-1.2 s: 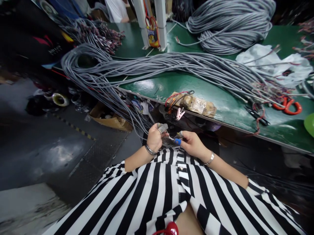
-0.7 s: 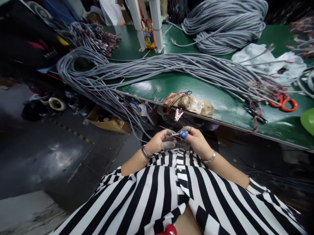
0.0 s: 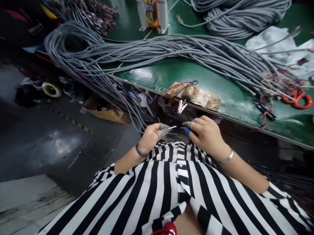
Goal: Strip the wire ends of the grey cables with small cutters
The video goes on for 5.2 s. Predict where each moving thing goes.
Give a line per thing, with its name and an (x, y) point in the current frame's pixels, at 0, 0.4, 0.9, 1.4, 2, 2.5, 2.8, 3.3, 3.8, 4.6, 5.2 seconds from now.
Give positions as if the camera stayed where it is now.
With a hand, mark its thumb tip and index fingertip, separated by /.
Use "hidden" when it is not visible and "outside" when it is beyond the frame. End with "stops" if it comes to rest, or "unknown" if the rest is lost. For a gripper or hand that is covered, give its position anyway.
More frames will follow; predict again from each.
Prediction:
grey cable with exposed wire ends: (168, 129) (170, 130) (170, 130) (170, 130) (170, 130) (170, 134) (172, 132) (171, 129) (173, 134) (173, 133) (171, 129)
left hand: (170, 130)/(170, 130) (171, 132)/(171, 129) (171, 132)/(172, 130) (172, 133)/(172, 131) (171, 134)/(173, 130) (171, 137)/(173, 133) (172, 136)/(174, 132) (170, 134)/(171, 132) (173, 136)/(173, 134) (174, 138)/(176, 136) (170, 132)/(171, 130)
right hand: (187, 130)/(189, 131) (184, 130)/(188, 132) (184, 130)/(188, 132) (184, 132)/(187, 132) (184, 131)/(188, 132) (183, 133)/(185, 137) (181, 131)/(180, 135) (182, 135)/(186, 138) (178, 131)/(178, 137) (181, 131)/(185, 131) (185, 129)/(190, 134)

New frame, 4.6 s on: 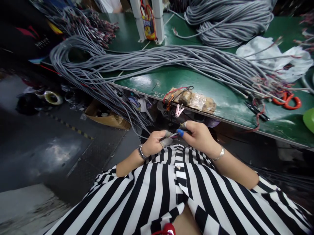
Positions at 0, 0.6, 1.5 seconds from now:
left hand: (172, 141)/(174, 139) (168, 135)/(169, 133) (170, 133)/(170, 132)
right hand: (179, 133)/(182, 134) (183, 132)/(188, 136) (177, 141)/(178, 144)

